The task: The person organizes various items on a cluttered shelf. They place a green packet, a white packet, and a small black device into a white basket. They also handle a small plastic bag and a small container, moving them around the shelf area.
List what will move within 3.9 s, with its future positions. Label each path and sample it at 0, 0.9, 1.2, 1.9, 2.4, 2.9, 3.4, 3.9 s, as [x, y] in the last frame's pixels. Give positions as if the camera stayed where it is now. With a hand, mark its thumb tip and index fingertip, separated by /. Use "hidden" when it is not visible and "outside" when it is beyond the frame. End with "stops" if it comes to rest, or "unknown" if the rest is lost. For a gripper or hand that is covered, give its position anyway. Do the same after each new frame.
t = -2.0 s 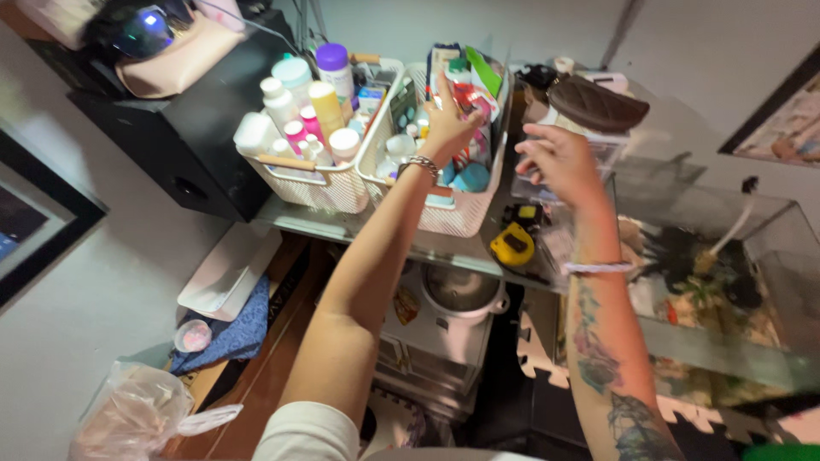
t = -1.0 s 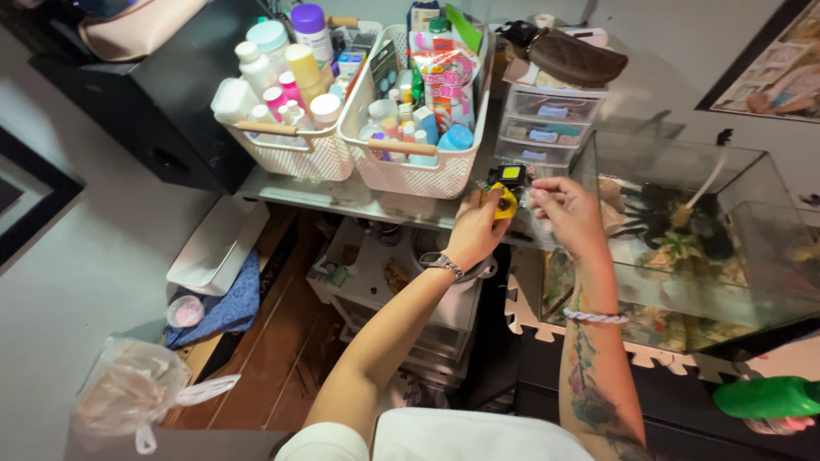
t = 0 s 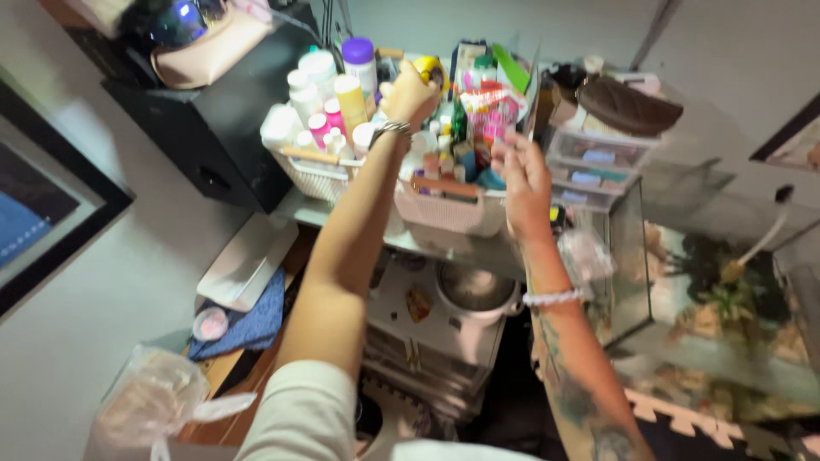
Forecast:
yellow tape measure: [428, 69] [453, 96] stops
small black LED light with yellow panel: [555, 216] [555, 216] [551, 214] [540, 208] [531, 203] [470, 176] [475, 171] [429, 84]
small star-shaped hair clip: hidden hidden hidden hidden hidden hidden [514, 179] [501, 144]
left hand: [431, 86]/[412, 74] [474, 120]/[481, 99] [558, 232]/[569, 225] [560, 235]/[573, 210] [508, 211]/[496, 168] [457, 169]/[470, 166] [463, 161]/[475, 157] [423, 86]/[414, 64]
right hand: [509, 152]/[504, 136] [606, 169]/[590, 156] [623, 220]/[608, 207] [620, 222]/[619, 210] [543, 201]/[543, 179] [498, 199]/[497, 171] [520, 186]/[515, 171] [502, 148]/[500, 140]

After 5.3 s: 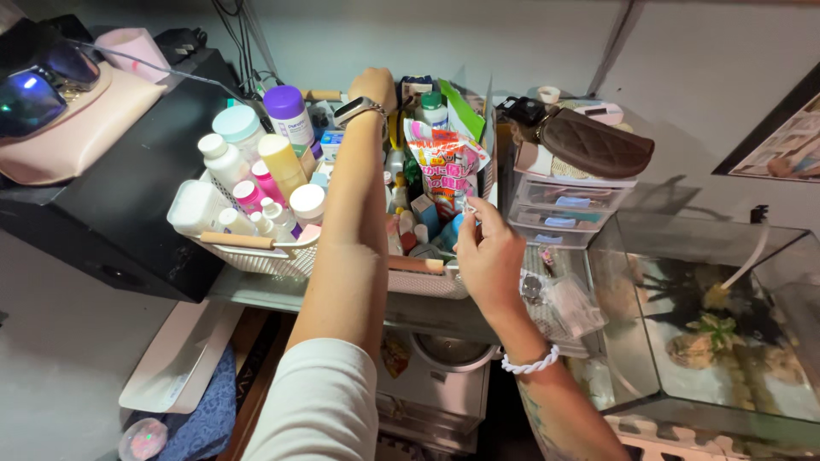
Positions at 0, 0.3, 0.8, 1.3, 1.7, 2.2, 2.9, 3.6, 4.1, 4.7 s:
clear box of cotton swabs: [575, 307] [575, 307] [575, 314] [574, 321] hidden hidden [488, 306] [491, 302] [490, 309] [489, 315]
brown quilted glasses case: [594, 143] [594, 143] [594, 143] [594, 143] [594, 143] [594, 143] [594, 143] [594, 143] [586, 155] [576, 143]
small star-shaped hair clip: [469, 207] [469, 209] [547, 262] [633, 321] [631, 344] [612, 330] [602, 229] hidden hidden hidden
left hand: [382, 92]/[383, 90] [376, 91]/[386, 85] [432, 225]/[434, 192] [569, 384]/[576, 347] [600, 353]/[605, 326] [587, 357]/[570, 333] [508, 363]/[500, 328] [507, 355]/[503, 321] [504, 368]/[498, 331] [502, 375]/[496, 337]
right hand: [465, 214]/[467, 202] [469, 216]/[471, 203] [493, 226]/[486, 219] [643, 324]/[651, 317] [643, 345]/[632, 338] [607, 334]/[616, 317] [592, 224]/[606, 218] [574, 228]/[594, 215] [610, 205]/[639, 148] [601, 168]/[605, 146]

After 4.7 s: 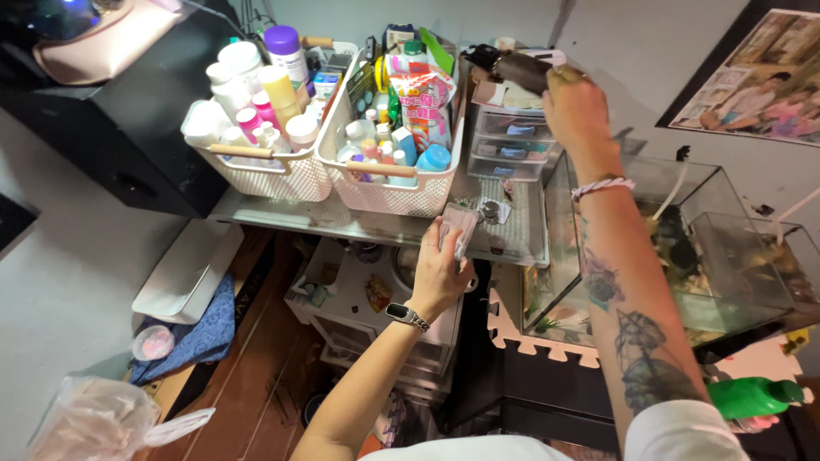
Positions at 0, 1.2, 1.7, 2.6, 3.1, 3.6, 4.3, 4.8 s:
small black LED light with yellow panel: hidden hidden hidden hidden hidden [409, 164] [266, 239] [209, 213]
clear box of cotton swabs: [457, 228] [440, 238] [438, 234] [478, 201] [491, 208] [498, 205] [455, 226] [445, 231]
brown quilted glasses case: [529, 72] [463, 163] stops
left hand: [463, 261]/[458, 228] [448, 272]/[441, 239] [448, 264]/[435, 235] [362, 52]/[371, 44] [369, 49]/[374, 42] [396, 186]/[380, 137] [287, 242]/[254, 237] [224, 216]/[193, 219]
right hand: [548, 93]/[552, 74] [461, 184]/[474, 180] [498, 185]/[489, 191] [477, 208]/[479, 199] [494, 213]/[494, 204] [504, 208]/[505, 205] [461, 228]/[458, 219] [453, 235]/[447, 222]

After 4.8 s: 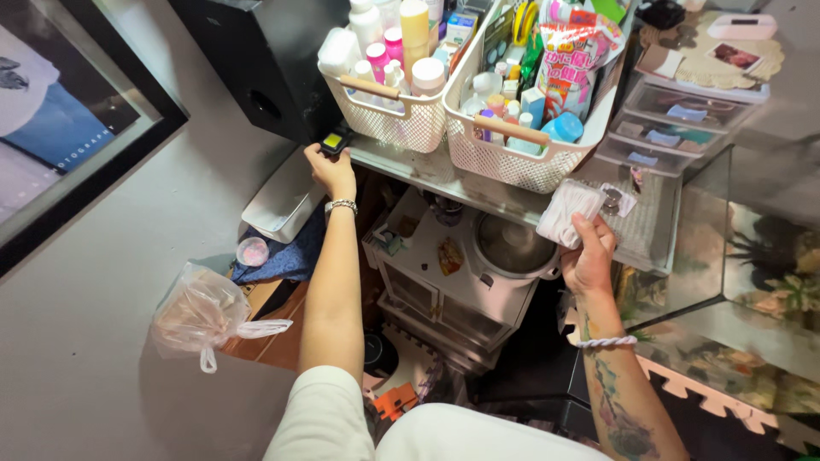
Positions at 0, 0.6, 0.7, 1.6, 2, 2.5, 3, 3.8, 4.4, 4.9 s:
small black LED light with yellow panel: [662, 13] hidden hidden hidden hidden hidden [706, 50] [725, 186] [716, 188] [747, 48]
clear box of cotton swabs: [570, 213] [550, 211] [543, 212] [687, 185] [730, 223] [719, 233] [727, 209] [774, 200] [766, 202] [801, 50]
round beige doily: [721, 58] [721, 58] [721, 58] [721, 58] [721, 58] [721, 58] [721, 58] [721, 58] [721, 58] [704, 51]
left hand: [346, 149]/[321, 146] [329, 147]/[317, 152] [332, 145]/[325, 151] [630, 62]/[643, 43] [698, 39]/[701, 22] [690, 18]/outside [688, 44]/[688, 47] [666, 64]/[659, 67] [662, 55]/[659, 57] [657, 59]/[664, 57]
right hand: [579, 218]/[575, 203] [559, 214]/[553, 199] [552, 214]/[546, 200] [700, 198]/[688, 180] [749, 229]/[734, 211] [736, 240]/[723, 220] [743, 219]/[733, 191] [798, 211]/[785, 184] [789, 214]/[774, 188] [772, 71]/[800, 51]

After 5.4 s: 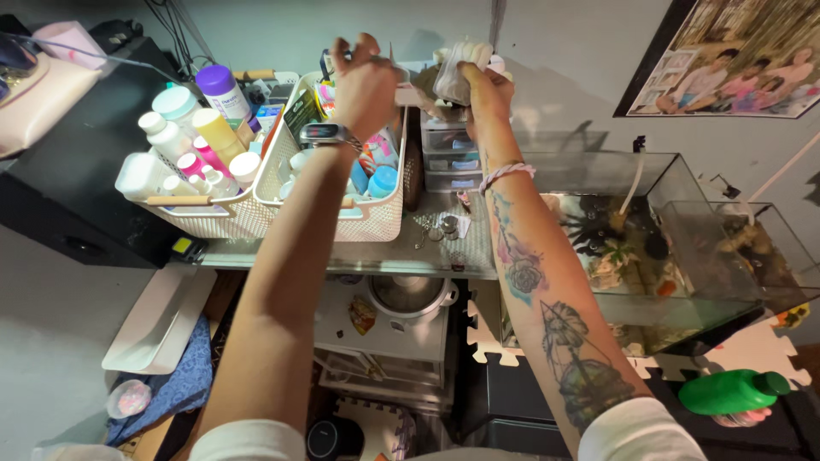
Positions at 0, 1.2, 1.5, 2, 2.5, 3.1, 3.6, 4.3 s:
small black LED light with yellow panel: hidden [567, 97] [552, 100] [505, 85] [482, 95] [466, 91] [455, 84] [481, 92]
clear box of cotton swabs: [460, 72] [605, 96] [589, 100] [538, 85] [517, 88] [501, 82] [492, 77] [508, 83]
small instant photo: hidden hidden [496, 86] [430, 84] [427, 64] [419, 57] [421, 86] [428, 64]
round beige doily: [436, 85] [480, 86] stops
left hand: [390, 94]/[395, 86] [482, 91]/[499, 74] [481, 99]/[497, 69] [431, 76]/[431, 68] [424, 54]/[421, 50] [412, 47]/[409, 46] [410, 78]/[408, 74] [422, 62]/[420, 55]
right hand: [465, 64]/[466, 67] [628, 93]/[607, 82] [614, 95]/[589, 81] [561, 80]/[542, 69] [532, 85]/[515, 73] [514, 78]/[495, 67] [506, 73]/[489, 66] [530, 78]/[505, 66]

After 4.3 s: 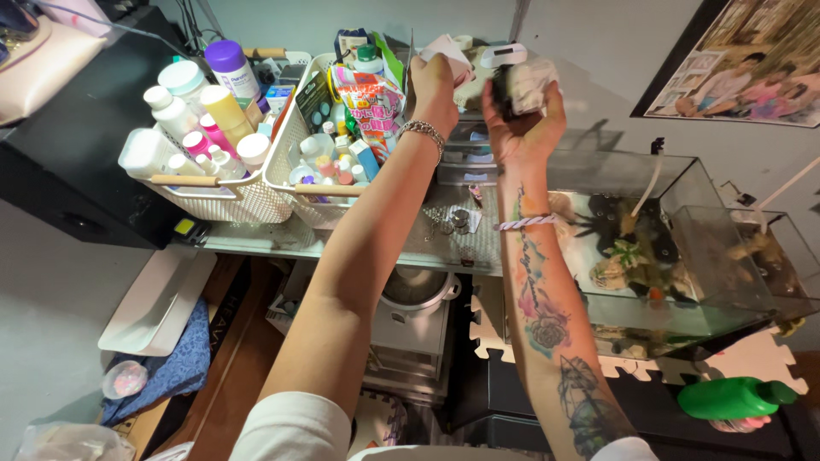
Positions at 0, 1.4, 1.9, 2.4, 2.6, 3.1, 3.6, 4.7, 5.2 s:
small black LED light with yellow panel: [504, 92] [496, 75] [516, 136] [536, 182] [532, 186] [528, 190] [490, 198] [394, 252] [404, 252]
clear box of cotton swabs: [532, 85] [532, 67] [550, 131] [571, 172] [568, 175] [563, 179] [523, 184] [417, 227] [431, 228]
small instant photo: [447, 59] [465, 90] hidden hidden hidden hidden hidden hidden hidden
small white tape roll: [464, 42] [464, 42] hidden hidden hidden hidden hidden [267, 236] [181, 232]
small white device with dark display: [504, 55] [504, 55] [504, 55] [504, 55] [506, 54] [512, 51] [461, 121] [281, 239] hidden
left hand: [441, 57]/[439, 49] [463, 97]/[450, 83] [464, 57]/[464, 43] [485, 38]/[485, 31] [511, 57]/[514, 53] [504, 62]/[505, 33] [447, 141]/[439, 100] [292, 245]/[272, 236] [221, 236]/[184, 231]
right hand: [556, 80]/[530, 66] [553, 62]/[536, 54] [572, 131]/[554, 119] [589, 176]/[573, 162] [586, 180]/[568, 166] [582, 183]/[564, 169] [543, 186]/[522, 174] [431, 225]/[414, 216] [444, 226]/[428, 217]

